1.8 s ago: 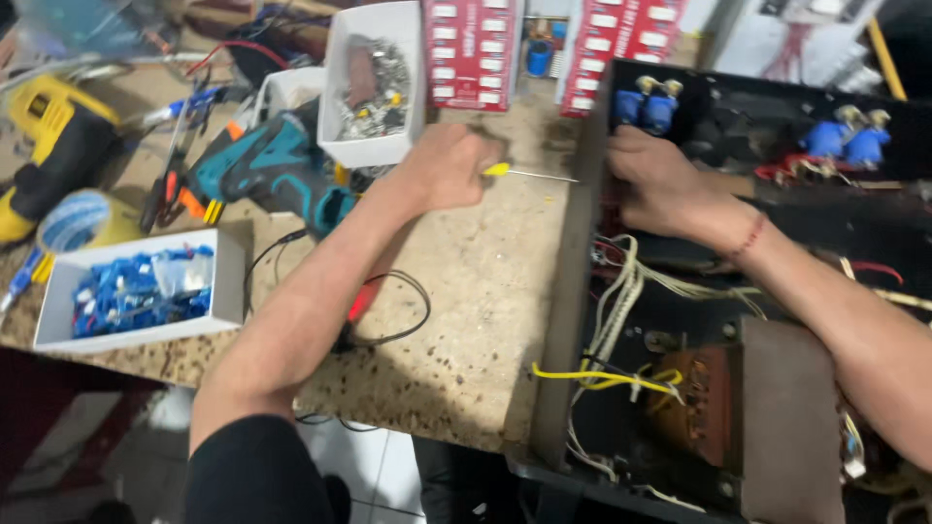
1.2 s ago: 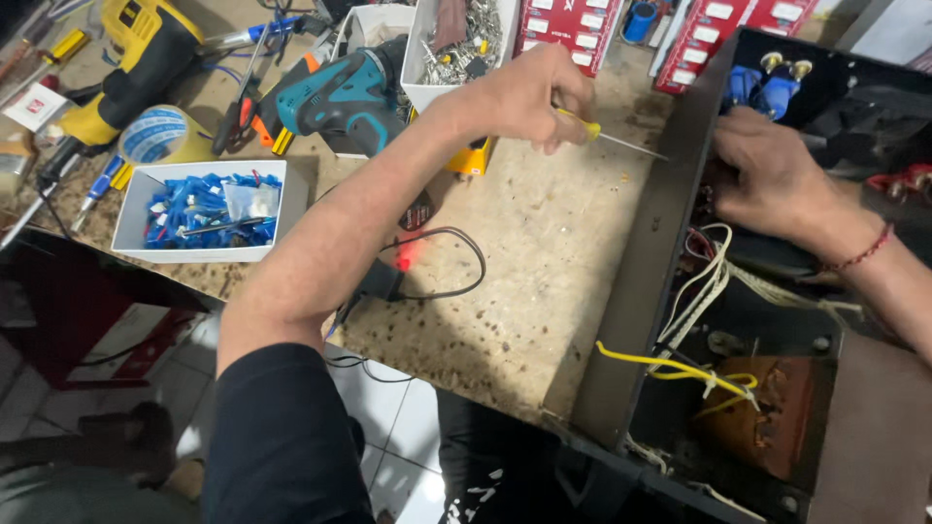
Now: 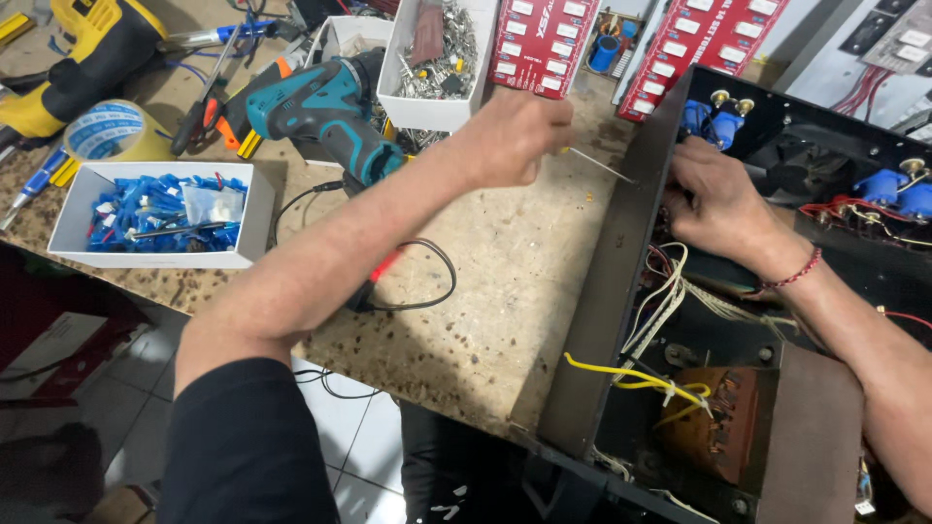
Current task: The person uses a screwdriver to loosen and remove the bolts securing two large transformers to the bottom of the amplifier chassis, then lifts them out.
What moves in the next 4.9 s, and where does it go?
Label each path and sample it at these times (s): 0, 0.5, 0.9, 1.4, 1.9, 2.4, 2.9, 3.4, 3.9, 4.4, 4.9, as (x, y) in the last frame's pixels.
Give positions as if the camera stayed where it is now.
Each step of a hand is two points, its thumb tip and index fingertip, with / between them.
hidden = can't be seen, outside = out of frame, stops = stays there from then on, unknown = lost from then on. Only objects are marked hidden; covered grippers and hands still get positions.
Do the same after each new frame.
yellow and black screwdriver: (565, 147) (553, 174) (568, 162) (549, 170) (543, 165) (551, 169) (556, 175) (553, 174) (554, 177) (588, 231) hidden
left hand: (537, 137)/(562, 149) (547, 175)/(548, 189) (557, 172)/(572, 157) (532, 181)/(533, 187) (551, 177)/(538, 183) (536, 171)/(555, 154) (561, 183)/(538, 192) (575, 171)/(560, 192) (584, 172)/(569, 194) (590, 245)/(573, 228) (610, 300)/(601, 292)
right hand: (680, 192)/(672, 194) (665, 189)/(671, 197) (650, 191)/(659, 189) (647, 187)/(663, 194) (648, 189)/(664, 196) (648, 195)/(667, 198) (653, 193)/(672, 198) (672, 179)/(682, 189) (587, 182)/(580, 171) (581, 126)/(582, 156) (552, 195)/(567, 172)

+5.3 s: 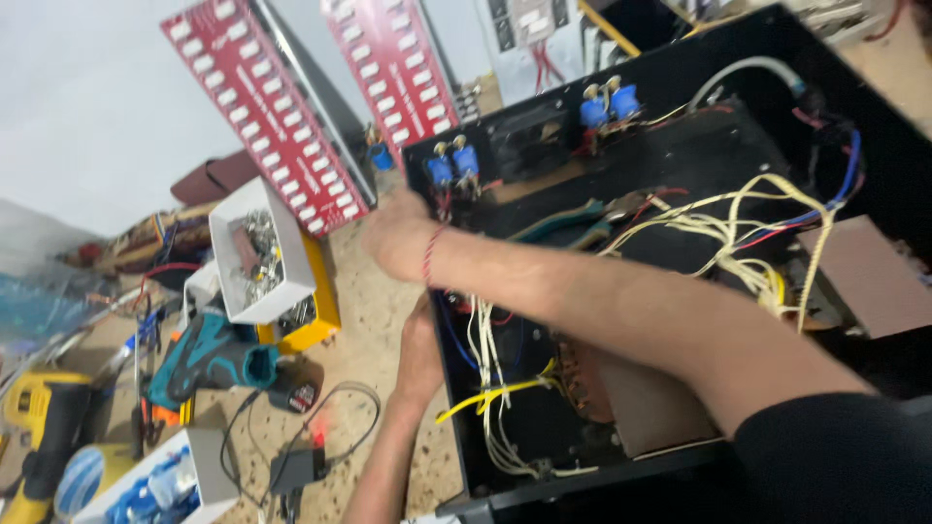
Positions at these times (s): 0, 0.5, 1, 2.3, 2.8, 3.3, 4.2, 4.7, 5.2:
yellow and black screwdriver: hidden hidden hidden (341, 260) (372, 254) (373, 255) (361, 263) (361, 253) (358, 261)
left hand: (462, 334)/(462, 308) (467, 404)/(451, 369) (444, 422)/(437, 377) (283, 272)/(299, 261) (322, 262)/(329, 255) (323, 265)/(333, 258) (321, 264)/(328, 266) (298, 268)/(299, 257) (305, 257)/(315, 288)
right hand: (381, 239)/(385, 243) (383, 266)/(374, 259) (389, 286)/(380, 284) (377, 238)/(370, 244) (398, 230)/(392, 247) (397, 232)/(394, 248) (392, 252)/(391, 250) (394, 260)/(394, 253) (379, 266)/(382, 258)

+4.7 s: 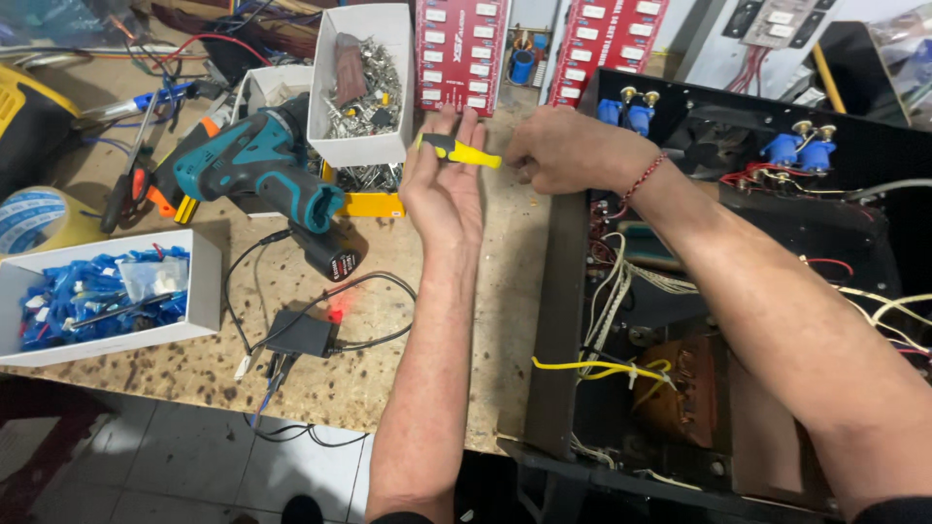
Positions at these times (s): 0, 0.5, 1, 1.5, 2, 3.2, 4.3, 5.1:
yellow and black screwdriver: (495, 160) (493, 167) (492, 167) (491, 164) (472, 159) (482, 162) (474, 148) (476, 162)
left hand: (427, 138)/(434, 126) (443, 130)/(431, 170) (447, 134)/(437, 145) (428, 139)/(428, 116) (432, 123)/(437, 141) (437, 130)/(436, 162) (429, 144)/(417, 114) (443, 133)/(431, 156)
right hand: (519, 187)/(518, 180) (508, 185)/(513, 178) (506, 188)/(509, 180) (501, 178)/(507, 171) (480, 177)/(492, 171) (469, 180)/(482, 161) (492, 157)/(463, 144) (467, 181)/(483, 161)

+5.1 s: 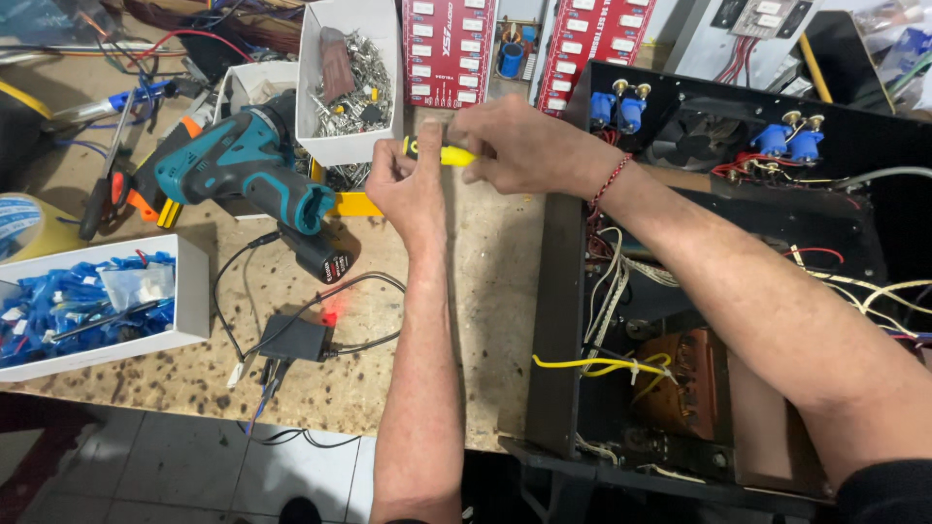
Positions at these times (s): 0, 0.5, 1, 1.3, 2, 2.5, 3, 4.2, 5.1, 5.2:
yellow and black screwdriver: (469, 159) (472, 167) (480, 155) (474, 102) (506, 64) (475, 127) (470, 195) (461, 201) (452, 212) (444, 198)
left hand: (434, 129)/(423, 153) (433, 133)/(426, 148) (434, 131)/(417, 137) (424, 148)/(439, 135) (533, 173)/(543, 189) (435, 138)/(435, 108) (432, 170)/(433, 138) (425, 181)/(429, 156) (413, 162)/(425, 194) (416, 157)/(416, 203)
right hand: (460, 178)/(477, 158) (465, 185)/(473, 158) (464, 177)/(469, 157) (486, 105)/(475, 112) (508, 67)/(493, 17) (469, 141)/(455, 138) (484, 204)/(463, 191) (460, 215)/(451, 204) (468, 226)/(467, 217) (464, 232)/(465, 225)

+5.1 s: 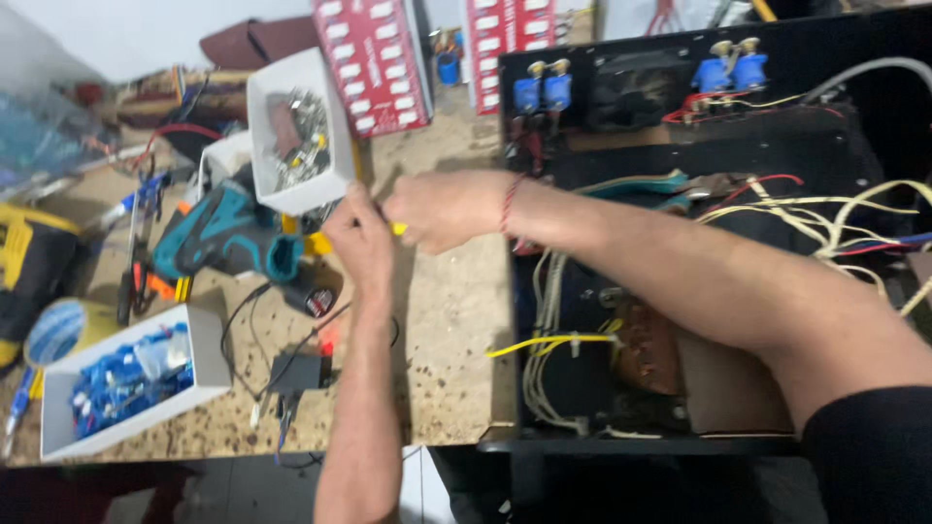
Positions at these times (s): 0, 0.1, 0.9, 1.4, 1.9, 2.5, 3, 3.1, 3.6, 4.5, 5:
yellow and black screwdriver: (402, 229) (393, 218) (417, 229) (408, 235) (409, 219) (402, 230) (410, 215) (406, 220) (407, 220) (400, 232) (426, 234)
left hand: (355, 194)/(376, 219) (359, 188)/(372, 228) (365, 205)/(371, 248) (367, 211)/(380, 245) (360, 211)/(374, 230) (357, 212)/(381, 242) (360, 213)/(373, 208) (362, 218)/(377, 199) (359, 192)/(380, 232) (362, 206)/(381, 225) (389, 196)/(399, 215)

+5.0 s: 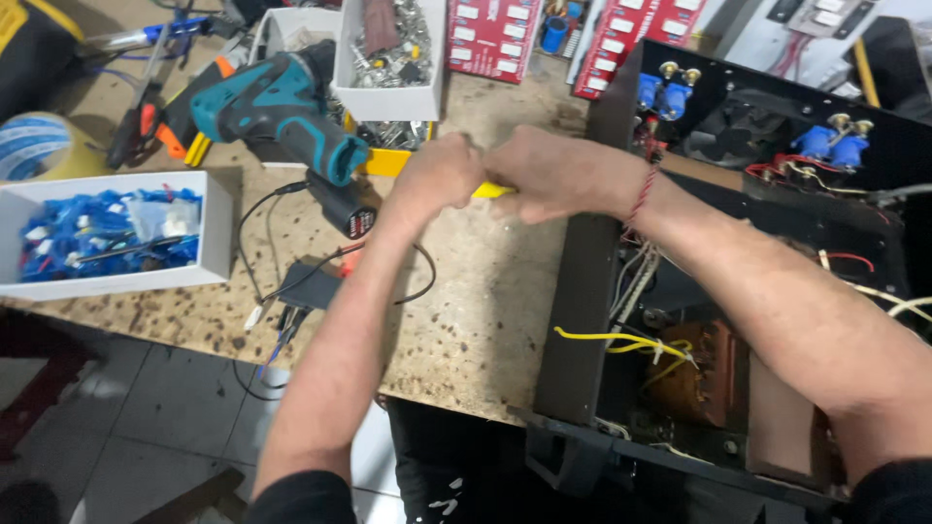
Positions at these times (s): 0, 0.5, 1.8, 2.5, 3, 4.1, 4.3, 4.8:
yellow and black screwdriver: (501, 191) (495, 189) (496, 173) (498, 173) (502, 185) (481, 185) (485, 193) (496, 169)
left hand: (474, 138)/(469, 162) (466, 156)/(456, 192) (470, 155)/(477, 155) (474, 130)/(472, 151) (490, 133)/(472, 179) (450, 164)/(461, 177) (456, 158)/(447, 201) (466, 137)/(475, 162)
right hand: (493, 206)/(508, 196) (506, 201)/(524, 208) (496, 196)/(513, 198) (501, 194)/(524, 187) (495, 203)/(522, 195) (480, 189)/(485, 186) (485, 204)/(479, 186) (498, 188)/(517, 200)

